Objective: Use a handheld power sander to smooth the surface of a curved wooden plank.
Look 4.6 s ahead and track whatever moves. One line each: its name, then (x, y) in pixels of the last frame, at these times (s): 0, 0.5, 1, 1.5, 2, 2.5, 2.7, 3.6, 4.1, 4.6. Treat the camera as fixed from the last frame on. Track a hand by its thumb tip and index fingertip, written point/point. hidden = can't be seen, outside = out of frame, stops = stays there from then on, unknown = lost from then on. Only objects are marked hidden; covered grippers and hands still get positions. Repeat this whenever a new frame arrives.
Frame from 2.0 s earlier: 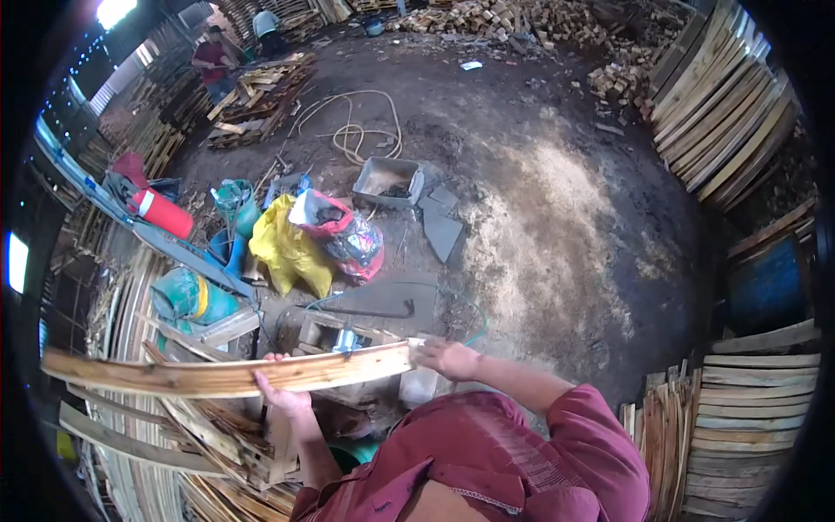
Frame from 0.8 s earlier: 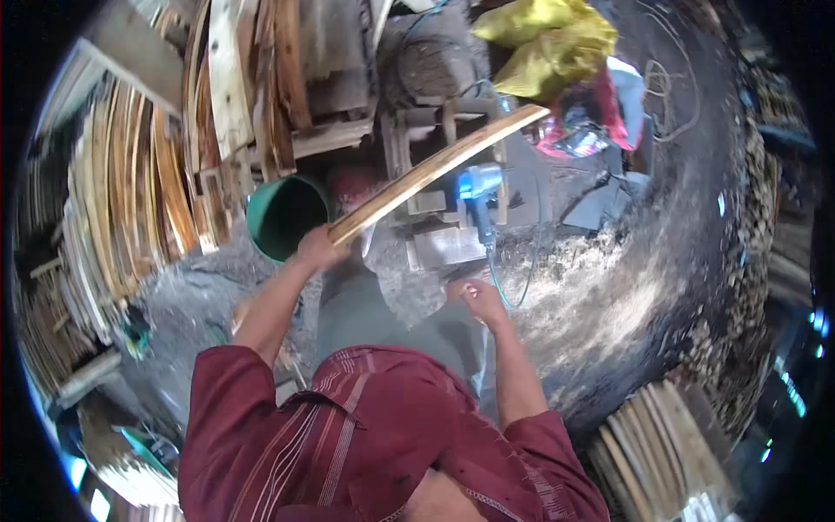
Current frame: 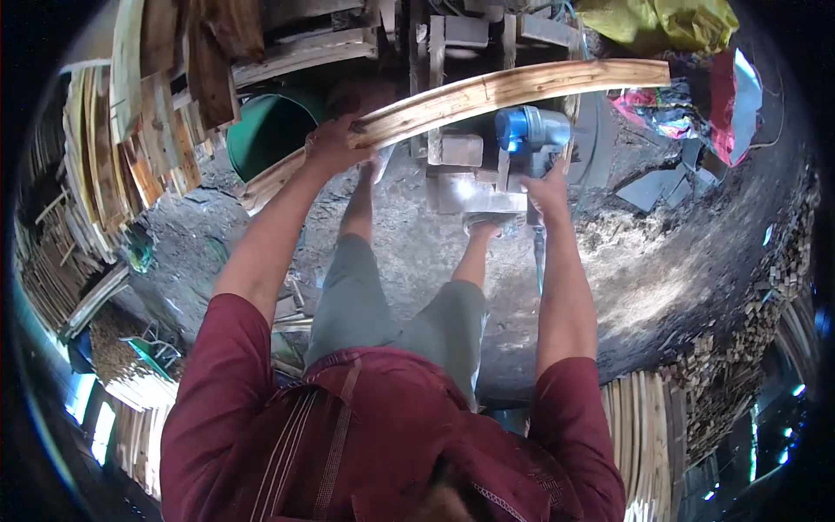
brown-streaked wooden plank: (437, 108) (433, 115) (428, 117) (430, 118) (435, 111) (435, 121) (355, 155) (337, 165) (339, 165) (363, 174)
blue and grey handheld power tool: (535, 134) (537, 169) (527, 148) (523, 152) (514, 193) (502, 190) (542, 184) (594, 131) (582, 121) (539, 145)
left hand: (374, 156)/(354, 116) (377, 163)/(357, 123) (372, 159)/(357, 127) (377, 162)/(360, 126) (380, 162)/(365, 112) (329, 195)/(327, 152) (244, 234)/(238, 204) (226, 246)/(220, 214) (224, 245)/(217, 216) (258, 282)/(250, 246)
right hand: (524, 176)/(559, 154) (507, 206)/(509, 209) (503, 184)/(505, 189) (493, 188)/(493, 187) (489, 232)/(491, 230) (480, 228)/(487, 220) (505, 215)/(509, 215) (561, 158)/(560, 163) (553, 141)/(553, 148) (535, 176)/(557, 171)

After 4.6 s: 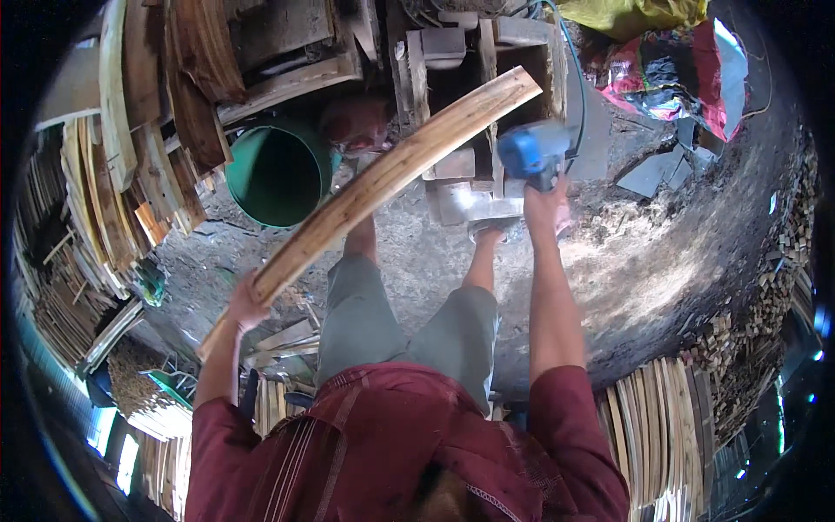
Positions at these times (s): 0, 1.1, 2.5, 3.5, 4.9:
brown-streaked wooden plank: (365, 193) (424, 86) (342, 187) (341, 182) (398, 214)
blue and grey handheld power tool: (535, 150) (538, 173) (586, 132) (577, 114) (524, 163)
left hand: (270, 305)/(261, 271) (325, 261)/(288, 215) (271, 264)/(263, 222) (269, 258)/(262, 217) (310, 296)/(306, 289)
right hand: (534, 181)/(556, 173) (402, 253)/(410, 224) (557, 153)/(545, 143) (547, 134)/(535, 128) (468, 251)/(464, 229)

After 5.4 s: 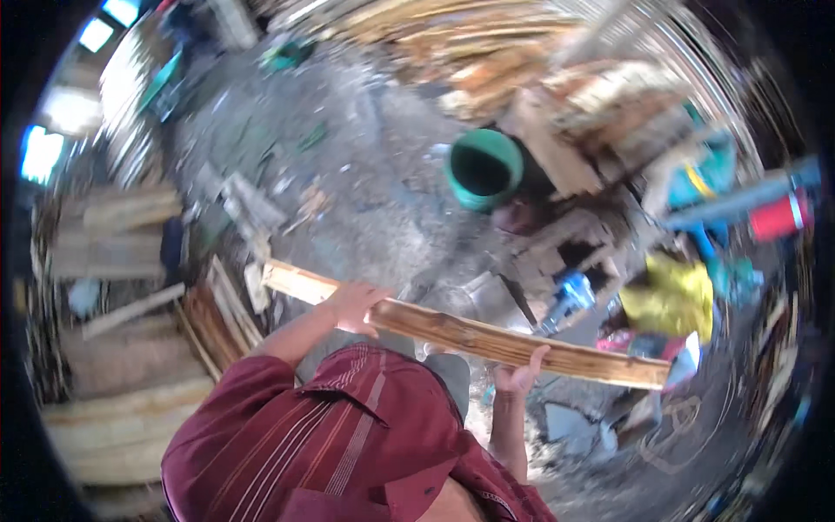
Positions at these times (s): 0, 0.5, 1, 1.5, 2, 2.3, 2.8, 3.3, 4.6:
brown-streaked wooden plank: (457, 334) (277, 348) (177, 372) (202, 345) hidden hidden hidden hidden hidden
pale wooden plank with dark knots: (616, 87) (616, 87) (616, 87) (616, 87) (616, 87) (616, 87) (616, 87) (616, 87) (587, 221)
left hand: (378, 324)/(387, 291) (274, 385)/(268, 368) (213, 405)/(200, 407) (282, 374)/(285, 366) (277, 318)/(282, 314) (307, 291)/(313, 282) (339, 284)/(345, 275) (438, 179)/(438, 176) (592, 239)/(583, 250)
right hand: (545, 345)/(536, 333) (359, 306)/(367, 301) (275, 363)/(279, 348) (392, 404)/(396, 404) (396, 426)/(397, 429) (439, 414)/(440, 414) (454, 399)/(450, 402) (569, 161)/(566, 166) (502, 407)/(511, 401)

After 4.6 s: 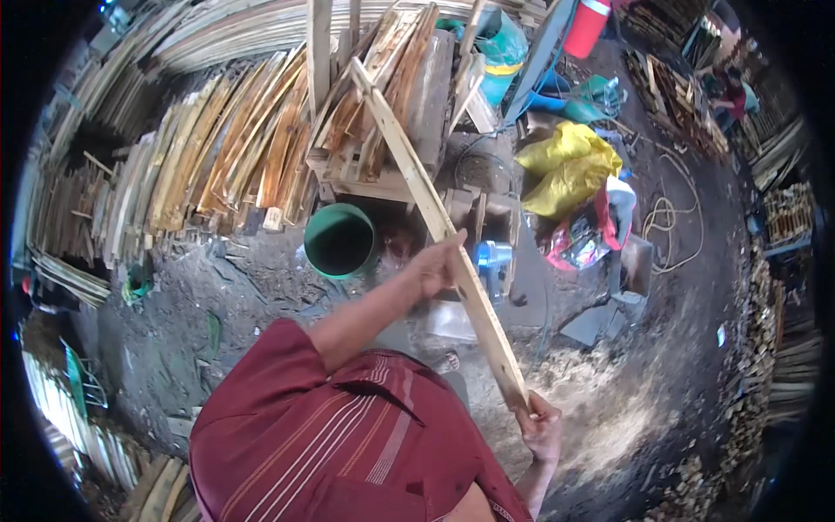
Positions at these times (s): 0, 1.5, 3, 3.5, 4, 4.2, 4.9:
blue and grey handheld power tool: (492, 257) (492, 257) (479, 276) (479, 281) (474, 278) (483, 272) (478, 257)
pale wooden plank with dark knots: (444, 235) (480, 246) (439, 233) stops
left hand: (461, 239)/(464, 247) (368, 281)/(375, 270) (403, 268)/(404, 242) stops
right hand: (518, 407)/(521, 396) (466, 330)/(469, 330) (465, 303)/(466, 303) (459, 306)/(463, 308) (458, 302)/(460, 308) (462, 296)/(462, 302) (465, 284)/(465, 287)

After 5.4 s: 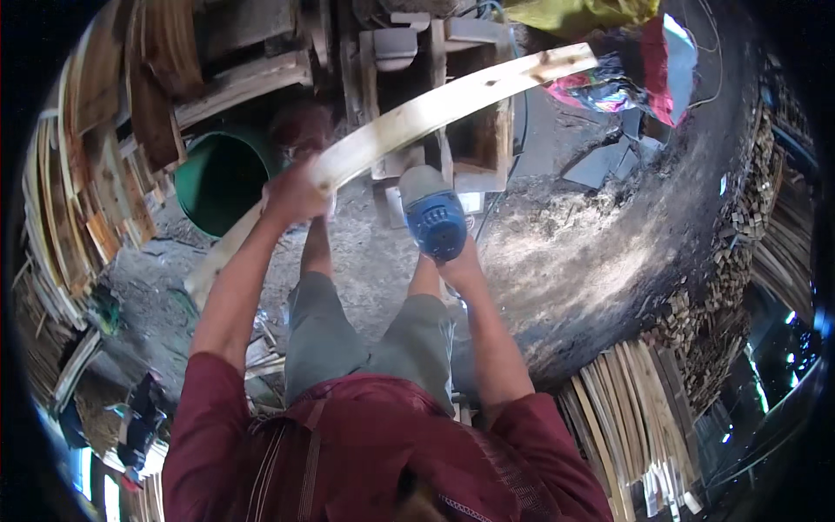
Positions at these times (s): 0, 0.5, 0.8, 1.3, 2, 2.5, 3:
blue and grey handheld power tool: (433, 213) (465, 186) (529, 139) (534, 120) (533, 118) (484, 151) (487, 207)
pale wooden plank with dark knots: (385, 134) (289, 183) (287, 185) (287, 190) (294, 188) (322, 209) (243, 280)
left hand: (316, 196)/(313, 163) (187, 289)/(180, 262) (178, 289)/(166, 260) (182, 296)/(170, 269) (186, 297)/(174, 268) (225, 331)/(220, 305) (206, 322)/(185, 327)
right hand: (428, 246)/(438, 231) (444, 223)/(450, 219) (494, 170)/(491, 175) (503, 149)/(504, 155) (497, 147)/(497, 154) (483, 181)/(505, 165) (468, 318)/(496, 305)

